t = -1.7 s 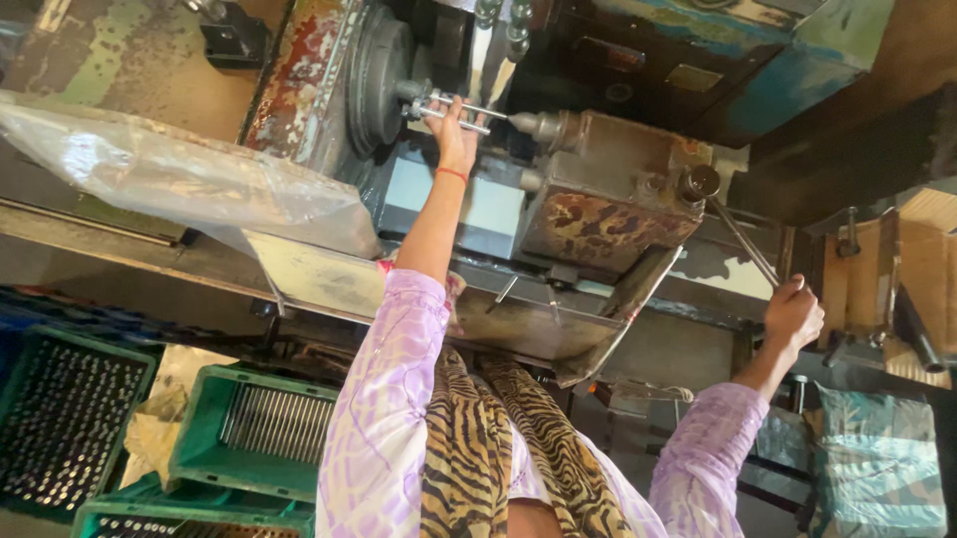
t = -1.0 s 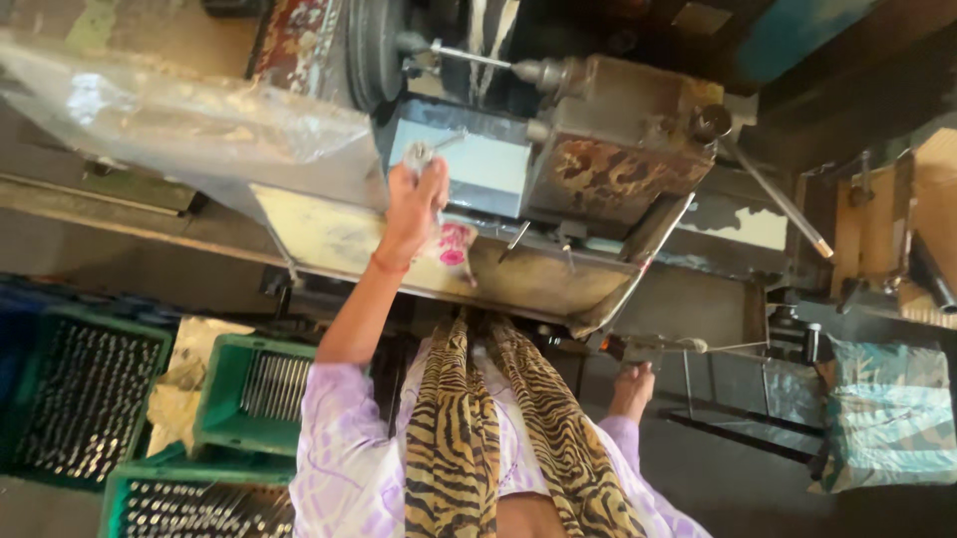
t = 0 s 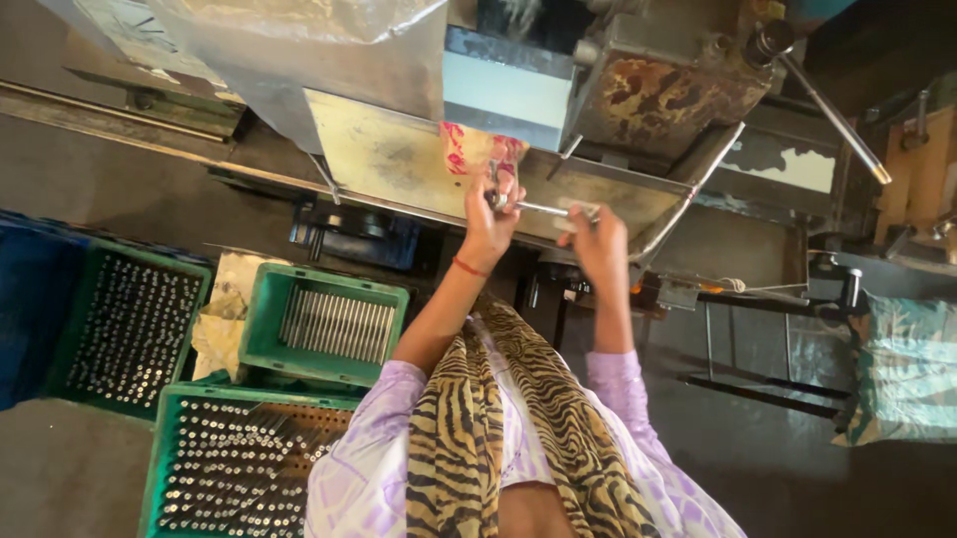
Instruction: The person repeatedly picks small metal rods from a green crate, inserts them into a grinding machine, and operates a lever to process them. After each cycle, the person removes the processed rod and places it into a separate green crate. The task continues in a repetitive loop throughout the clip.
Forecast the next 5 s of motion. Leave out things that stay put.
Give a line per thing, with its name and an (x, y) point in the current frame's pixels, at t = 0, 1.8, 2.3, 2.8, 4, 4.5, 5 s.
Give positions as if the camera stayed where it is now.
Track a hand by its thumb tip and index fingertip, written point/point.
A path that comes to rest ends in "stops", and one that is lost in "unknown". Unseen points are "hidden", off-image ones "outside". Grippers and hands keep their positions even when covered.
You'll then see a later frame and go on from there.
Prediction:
small steel rod: (535, 208) (499, 235) (435, 276) (345, 306) hidden hidden hidden
small steel rod: hidden hidden hidden hidden hidden (304, 442) (399, 333)
ring-shaped metal driving dog: (495, 197) (500, 233) (436, 275) (344, 306) (478, 307) (468, 305) (472, 286)
metal snap gauge: (583, 214) (644, 176) stops
small hex key: hidden hidden (472, 273) (386, 297) (513, 323) (503, 317) (515, 301)
left hand: (494, 173)/(505, 152) (527, 227)/(510, 242) (455, 257)/(453, 278) (352, 280)/(365, 293) (330, 436)/(332, 437) (315, 443)/(315, 442) (396, 300)/(405, 273)
right hand: (573, 209)/(572, 212) outside (485, 262)/(477, 274) (366, 304)/(366, 291) (502, 320)/(505, 313) (492, 317)/(496, 308) (504, 298)/(502, 289)

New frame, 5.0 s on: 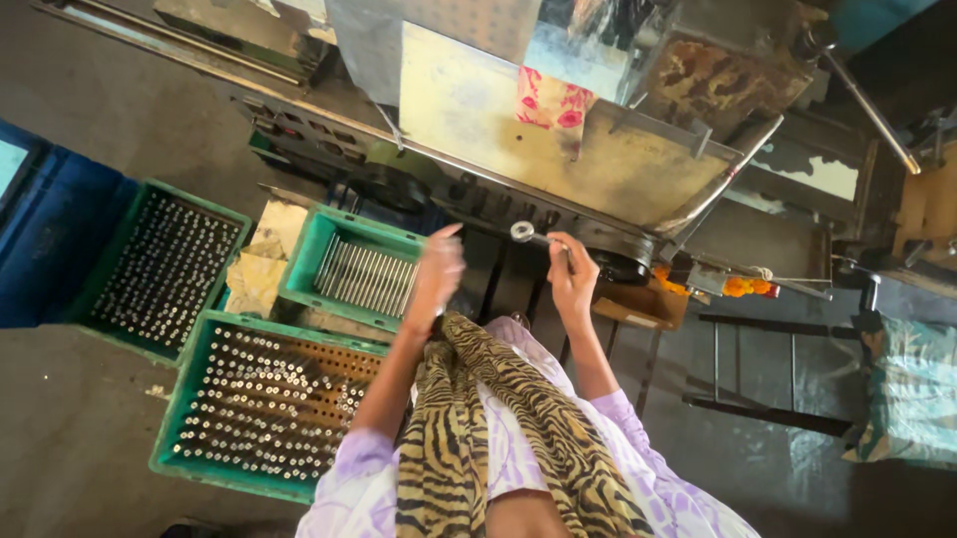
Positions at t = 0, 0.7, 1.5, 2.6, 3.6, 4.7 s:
steel tailstock lever: (870, 108) (870, 108) (870, 108) (870, 108) (870, 108) (848, 119)
small steel rod: (444, 276) (588, 269) (604, 236) (571, 230) (549, 124) (591, 16)
ring-shaped metal driving dog: (523, 232) (593, 269) (609, 233) (576, 226) (558, 117) outside
small hex key: (564, 250) (607, 270) (634, 258) (605, 253) hidden hidden
left hand: (447, 242)/(457, 220) (594, 284)/(605, 260) (632, 244)/(620, 238) (598, 233)/(588, 235) (569, 139)/(560, 134) outside
right hand: (554, 245)/(551, 238) (617, 257)/(614, 278) (637, 256)/(638, 257) (605, 268)/(606, 275) (801, 147)/(796, 154) (910, 145)/(891, 175)

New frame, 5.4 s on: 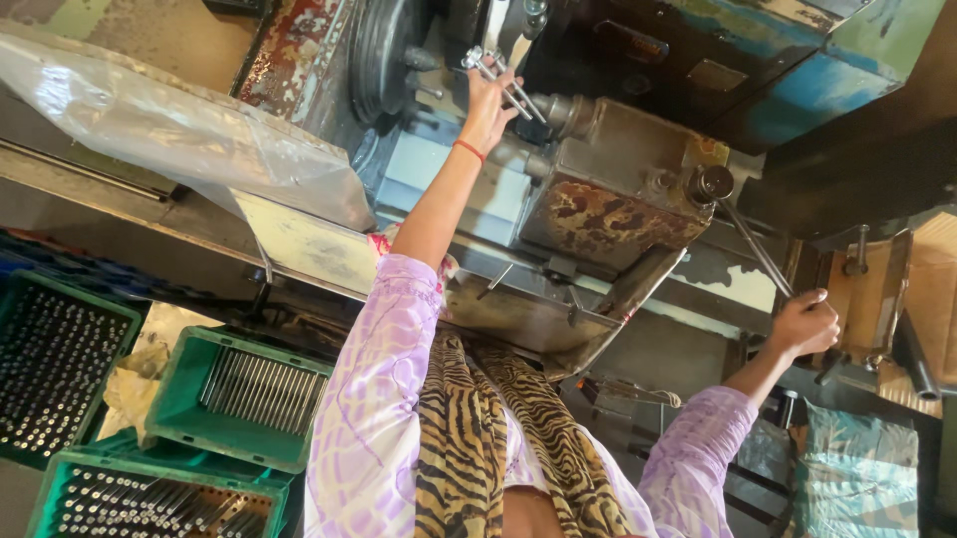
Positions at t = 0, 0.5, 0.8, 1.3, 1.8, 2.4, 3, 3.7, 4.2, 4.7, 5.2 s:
steel tailstock lever: (757, 251) (757, 250) (759, 252) (758, 256) (765, 268) stops
small steel rod: (513, 90) (492, 98) (479, 88) (463, 88) (494, 220) (419, 338) (391, 341) (412, 368) (425, 375) (423, 355) (373, 283)
small steel rod: (501, 90) (478, 97) (464, 91) (480, 83) (483, 102) stops
ring-shaped metal driving dog: (473, 61) (448, 77) (432, 78) (445, 71) (440, 81) hidden hidden hidden hidden hidden hidden
ring-shaped metal driving dog: (487, 57) (463, 75) (448, 71) (429, 76) (470, 186) (382, 308) (349, 336) (367, 355) (384, 366) (389, 350) (327, 291)
metal snap gauge: (573, 296) (573, 296) (573, 296) (573, 296) (563, 291) (447, 365) (405, 414) (399, 430) (396, 419) (437, 386) (565, 321)
left hand: (516, 62)/(496, 49) (488, 67)/(467, 57) (473, 63)/(445, 53) (471, 54)/(445, 52) (449, 170)/(480, 197) (384, 311)/(388, 293) (343, 306)/(342, 314) (357, 321)/(355, 337) (376, 334)/(379, 330) (392, 322)/(394, 307) (314, 271)/(336, 255)
right hand: (830, 281)/(810, 302) (830, 281)/(806, 305) (830, 281)/(809, 301) (812, 289)/(809, 312) (571, 281)/(585, 288) (457, 342)/(467, 343) (426, 384)/(436, 379) (419, 395)/(427, 385) (417, 389)/(423, 382) (444, 346)/(452, 355) (574, 292)/(573, 309)

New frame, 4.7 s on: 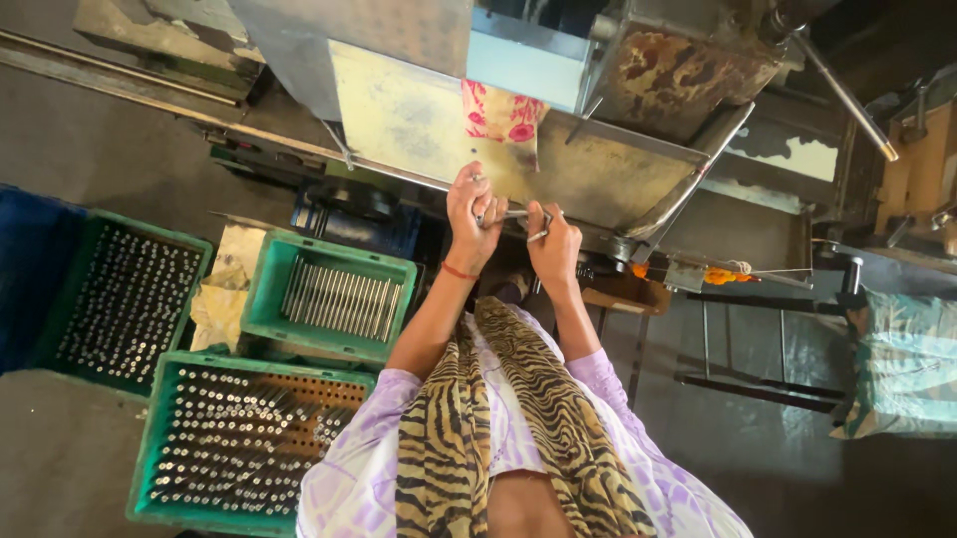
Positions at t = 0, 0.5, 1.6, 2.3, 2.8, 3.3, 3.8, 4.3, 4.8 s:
small steel rod: (511, 214) (451, 160) (391, 221) (397, 252) (360, 282) (379, 302) hidden hidden hidden
small steel rod: hidden hidden hidden hidden hidden hidden hidden (309, 410) (326, 361)
ring-shaped metal driving dog: (478, 212) (409, 169) (406, 199) (397, 251) (360, 280) (370, 228) (504, 261) (504, 266) (485, 262)
metal snap gauge: (537, 224) (652, 159) (660, 144) stops
small hex key: hidden hidden hidden (435, 247) (403, 260) (421, 234) (541, 277) (538, 280) (519, 273)
left hand: (481, 182)/(481, 169) (398, 147)/(415, 133) (431, 194)/(407, 203) (419, 233)/(414, 257) (371, 253)/(370, 280) (394, 275)/(389, 286) (366, 330)/(365, 334) (331, 399)/(334, 403) (302, 342)/(308, 335)
right hand: (530, 205)/(536, 217) (652, 144)/(648, 167) (681, 279)/(670, 279) (448, 238)/(443, 256) (394, 253)/(387, 260) (407, 232)/(406, 226) (531, 274)/(533, 267) (528, 281)/(532, 272) (510, 274)/(512, 265)

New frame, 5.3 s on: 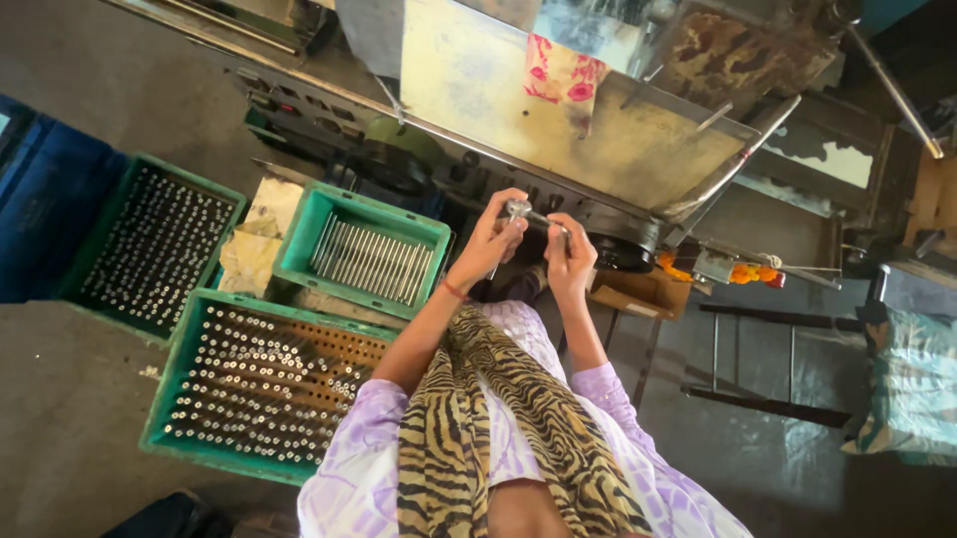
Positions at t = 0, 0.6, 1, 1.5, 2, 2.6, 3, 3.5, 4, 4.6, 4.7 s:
steel tailstock lever: (894, 90) (894, 90) (894, 90) (894, 90) (894, 90) (894, 90) (894, 90) (894, 90) (894, 90) (875, 92) (874, 92)
small steel rod: (504, 239) (504, 223) (531, 226) (523, 258) (540, 233) (466, 271) (432, 247) (497, 256) (525, 163) (606, 6) (607, 1)
ring-shaped metal driving dog: (516, 209) (518, 200) (536, 219) (548, 218) (548, 220) (465, 234) (414, 215) (500, 219) (554, 113) hidden hidden
small hex key: (562, 233) (562, 228) (571, 244) (580, 253) (592, 249) (577, 280) (606, 260) (577, 266) (715, 183) hidden hidden
left hand: (526, 223)/(524, 196) (539, 211)/(530, 205) (564, 226)/(552, 222) (569, 228)/(562, 225) (577, 226)/(565, 227) (461, 218)/(460, 232) (399, 203)/(414, 217) (498, 206)/(500, 218) (571, 118)/(560, 121) outside outside
right hand: (551, 224)/(551, 215) (568, 219)/(556, 232) (567, 240)/(577, 239) (572, 273)/(572, 280) (584, 265)/(603, 279) (561, 270)/(574, 292) (593, 246)/(593, 269) (567, 255)/(566, 280) (701, 172)/(702, 186) (938, 99)/(923, 126) (933, 104)/(918, 130)

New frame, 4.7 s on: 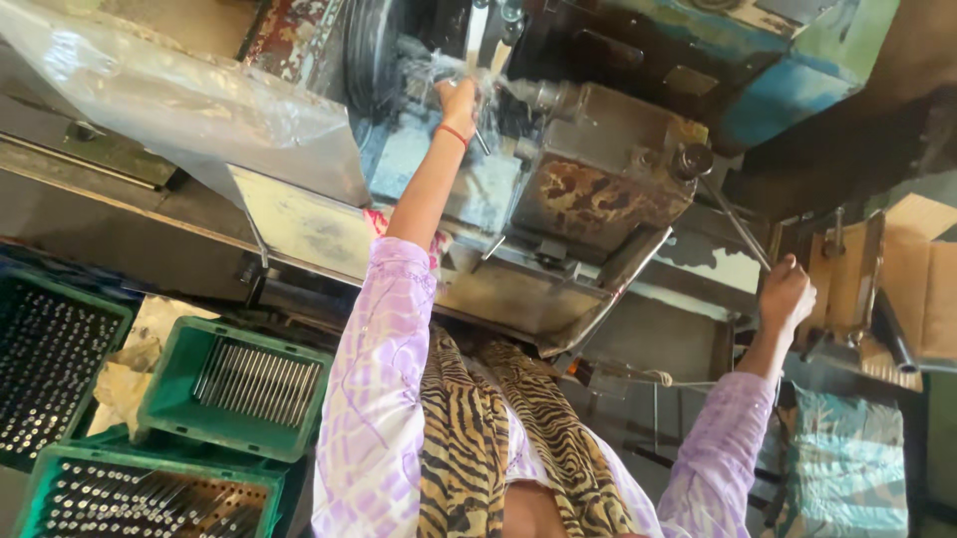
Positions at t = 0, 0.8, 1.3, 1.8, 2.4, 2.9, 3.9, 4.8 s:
small steel rod: (467, 70) (467, 70) (467, 70) (469, 83) (500, 75) (472, 79) (455, 74) (426, 129)
small steel rod: (477, 134) (477, 128) (476, 127) (483, 115) (490, 79) (461, 84) (470, 72) (465, 74)
ring-shaped metal driving dog: (435, 61) (435, 61) (435, 61) (440, 63) (475, 47) (441, 62) (423, 64) (410, 136)
ring-shaped metal driving dog: hidden hidden hidden hidden (461, 48) (429, 67) stops
left hand: (479, 52)/(465, 58) (478, 66)/(464, 59) (475, 62)/(467, 54) (478, 62)/(465, 50) (503, 49)/(481, 31) (468, 54)/(442, 44) (465, 41)/(433, 33) (436, 140)/(431, 160)
right hand: (791, 242)/(784, 259) (800, 254)/(786, 274) (802, 253)/(783, 275) (795, 258)/(783, 277) (806, 254)/(789, 274) (805, 253)/(788, 271) (792, 275)/(781, 286) (619, 384)/(609, 383)

